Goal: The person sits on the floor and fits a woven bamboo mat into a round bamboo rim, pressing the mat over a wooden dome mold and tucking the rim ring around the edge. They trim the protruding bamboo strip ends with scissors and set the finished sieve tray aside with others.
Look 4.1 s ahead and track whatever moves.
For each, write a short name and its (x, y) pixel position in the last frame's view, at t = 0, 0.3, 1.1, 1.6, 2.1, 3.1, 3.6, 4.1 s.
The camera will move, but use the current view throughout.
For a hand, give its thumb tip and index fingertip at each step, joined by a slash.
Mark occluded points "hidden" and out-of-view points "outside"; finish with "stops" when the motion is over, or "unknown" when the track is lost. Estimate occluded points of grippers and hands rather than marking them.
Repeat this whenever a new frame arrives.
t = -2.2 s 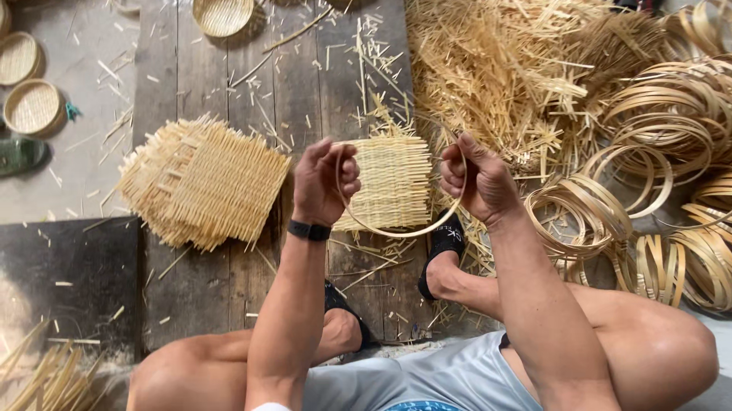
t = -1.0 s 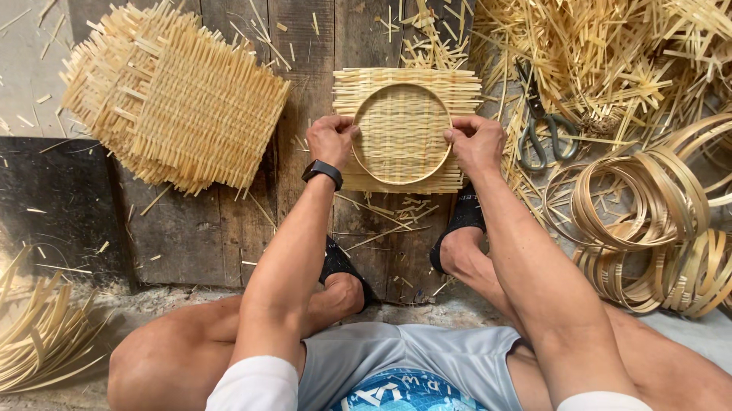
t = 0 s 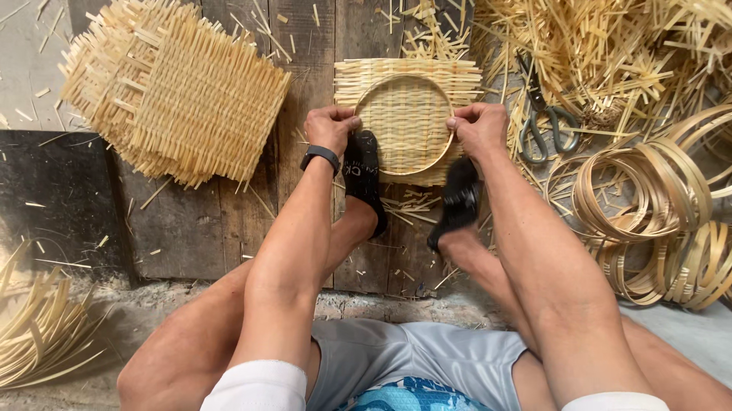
thin bamboo rim ring: (405, 124) (405, 126) (407, 134) (407, 135) (431, 87) (407, 136) (414, 138) (420, 144)
woven bamboo mat: (406, 122) (406, 122) (408, 125) (408, 128) (442, 81) (412, 129) (419, 132) (425, 139)
round dark wooden mold: hidden hidden hidden hidden (423, 85) (407, 136) (414, 138) (419, 145)
large metal scissors: (541, 111) (541, 111) (541, 111) (541, 111) (541, 111) (506, 185) (488, 158) (488, 140)
left hand: (357, 119)/(352, 111) (364, 109)/(361, 100) (410, 84)/(409, 82) (404, 74)/(404, 82) (414, 96)/(411, 84) (428, 160)/(420, 105) (433, 166)/(415, 108) (422, 177)/(435, 119)
right hand: (450, 121)/(455, 115) (446, 114)/(455, 103) (406, 113)/(411, 86) (425, 75)/(419, 83) (624, 147)/(620, 145) (494, 193)/(510, 194) (495, 156)/(509, 161) (489, 147)/(514, 139)

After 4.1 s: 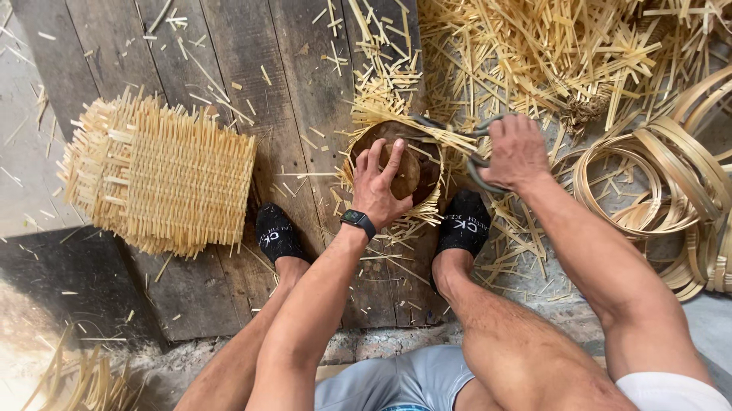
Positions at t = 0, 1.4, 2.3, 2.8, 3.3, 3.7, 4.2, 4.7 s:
large metal scissors: (471, 143) (454, 152) (448, 144) (456, 147) (454, 148) (454, 149) (453, 147) (466, 151)
left hand: (407, 197)/(404, 139) (411, 193)/(386, 140) (392, 210)/(411, 160) (400, 212)/(406, 156) (420, 204)/(409, 155) (410, 208)/(411, 156) (400, 219)/(422, 178) (422, 201)/(409, 153)
right hand: (474, 150)/(499, 137) (476, 150)/(486, 141) (478, 137)/(485, 141) (470, 147)/(485, 145) (471, 159)/(491, 150) (473, 158)/(494, 152) (470, 142)/(492, 146) (475, 169)/(503, 145)

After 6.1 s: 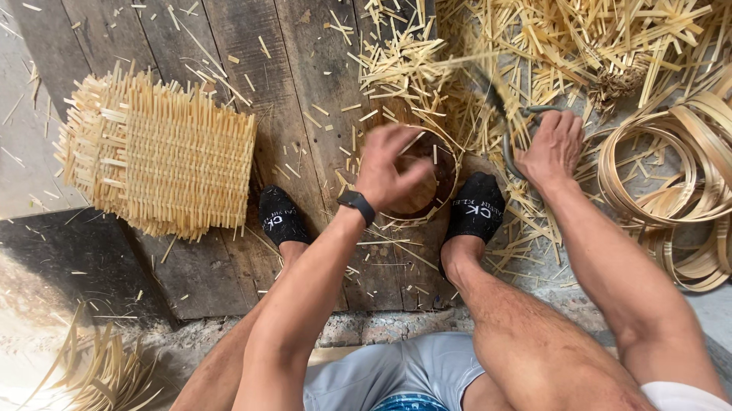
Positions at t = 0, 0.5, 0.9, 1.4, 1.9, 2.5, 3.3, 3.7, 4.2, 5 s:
thin bamboo rim ring: (409, 172) (409, 181) (406, 176) (407, 173) (402, 155) (405, 146) outside hidden hidden hidden
woven bamboo mat: hidden hidden hidden hidden hidden (401, 144) outside hidden hidden hidden
round dark wooden mold: (409, 176) (407, 185) (406, 179) (406, 175) (402, 157) (414, 149) (478, 157) (408, 154) (381, 140) (378, 137)
large metal scissors: (506, 114) (519, 102) stops
woven bamboo mat: (186, 161) (186, 161) (186, 161) (186, 161) (186, 161) (186, 161) (186, 161) (186, 161) (175, 144) (175, 152)
left hand: (424, 169)/(419, 131) (421, 130)/(406, 128) (360, 139)/(353, 138) (364, 170)/(359, 169) (387, 187)/(388, 187) (378, 158)/(376, 135) (303, 44)/(310, 41) (367, 127)/(365, 120) (253, 166)/(205, 134) (195, 158)/(194, 155)
right hand: (506, 141)/(542, 115) (444, 163)/(451, 160) (446, 165)/(452, 156) (447, 163)/(450, 157) (438, 176)/(439, 175) (416, 161)/(430, 133) (511, 152)/(486, 143) (446, 136)/(420, 141) (421, 148)/(416, 145) (452, 142)/(442, 147)

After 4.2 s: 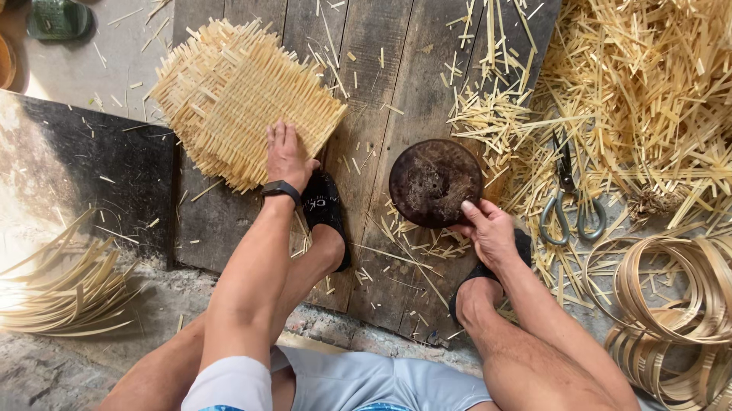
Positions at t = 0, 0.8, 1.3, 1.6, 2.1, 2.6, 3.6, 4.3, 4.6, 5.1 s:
woven bamboo mat: (272, 116) (274, 123) (271, 118) (251, 113) (225, 108) (442, 154) (440, 188) (433, 195) stops
bunch of bamboo rings: (675, 289) (675, 289) (675, 289) (675, 289) (675, 289) (675, 289) (675, 289) (675, 289) (673, 305) (667, 325)
left hand: (315, 161)/(290, 118) (276, 134)/(276, 132) (251, 157)/(243, 158) (228, 139)/(224, 142) (193, 119)/(185, 129) (367, 152)/(349, 131) (416, 231)/(448, 198) (409, 247)/(432, 211) (410, 246)/(433, 209) (408, 238)/(431, 203)
right hand: (471, 205)/(465, 200) (496, 210)/(485, 211) (494, 212)/(484, 213) (493, 211)/(483, 211) (501, 211)/(491, 212) (529, 191)/(506, 186) (479, 201)/(483, 195) (573, 228)/(580, 223) outside (656, 363)/(652, 352)

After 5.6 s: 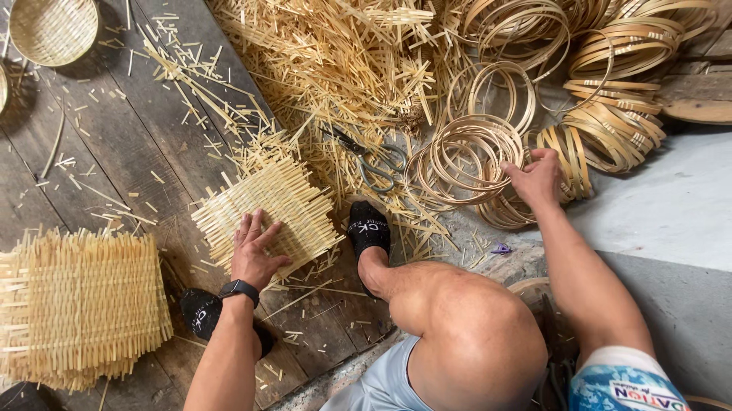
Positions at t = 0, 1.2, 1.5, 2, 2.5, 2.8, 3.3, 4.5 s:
thin bamboo rim ring: (478, 158) (327, 248) (327, 233) (264, 210) (255, 201) (259, 200) (275, 209) (276, 210)
left hand: (290, 262)/(280, 223) (195, 170)/(239, 221) (216, 173)/(252, 211) (182, 180)/(201, 198) (177, 194)/(186, 218) (205, 210)/(204, 212) (236, 227)/(232, 225) (235, 226)/(231, 224)
right hand: (506, 164)/(530, 157) (245, 205)/(259, 198) (249, 196)/(257, 179) (282, 132)/(276, 159) (289, 142)/(293, 159) (296, 169)/(298, 164) (306, 183)/(307, 177) (305, 183)/(308, 175)

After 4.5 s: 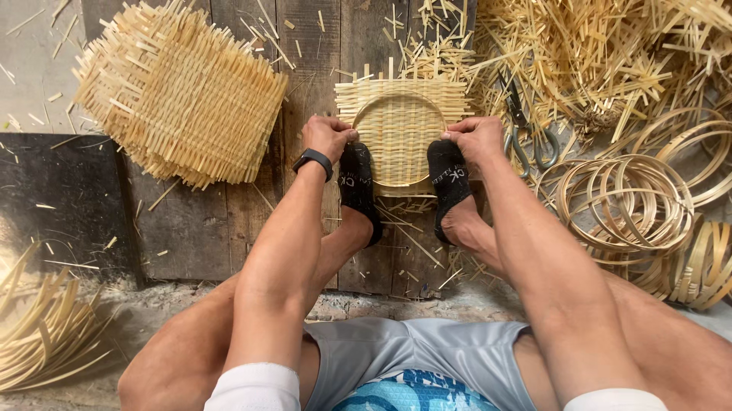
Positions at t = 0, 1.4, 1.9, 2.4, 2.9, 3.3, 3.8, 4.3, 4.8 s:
round dark wooden mold: hidden hidden (400, 121) (398, 132) (401, 135) (405, 140) (409, 152) stops
large metal scissors: (522, 126) hidden (518, 131) (528, 143) (486, 145) (479, 136) (464, 134) (469, 140) (468, 135)
woven bamboo mat: (401, 135) (400, 144) (413, 118) (407, 120) (406, 129) (412, 134) (417, 147) (413, 144) (410, 142)
thin bamboo rim ring: (399, 140) (398, 149) (401, 125) (398, 132) (401, 135) (405, 140) (409, 151) stops
left hand: (353, 131)/(349, 127) (407, 115)/(397, 103) (387, 162)/(396, 152) (427, 149)/(400, 100) (431, 161)/(397, 108) (425, 171)/(412, 114) (410, 187)/(432, 133) (418, 178)/(415, 122) (407, 185)/(416, 131)
right hand: (444, 133)/(450, 127) (477, 77)/(471, 80) (513, 163)/(531, 144) (511, 179)/(508, 174) (477, 168)/(507, 148) (484, 147)/(507, 142) (481, 146)/(496, 144) (480, 139)/(495, 144) (483, 136)/(497, 141)

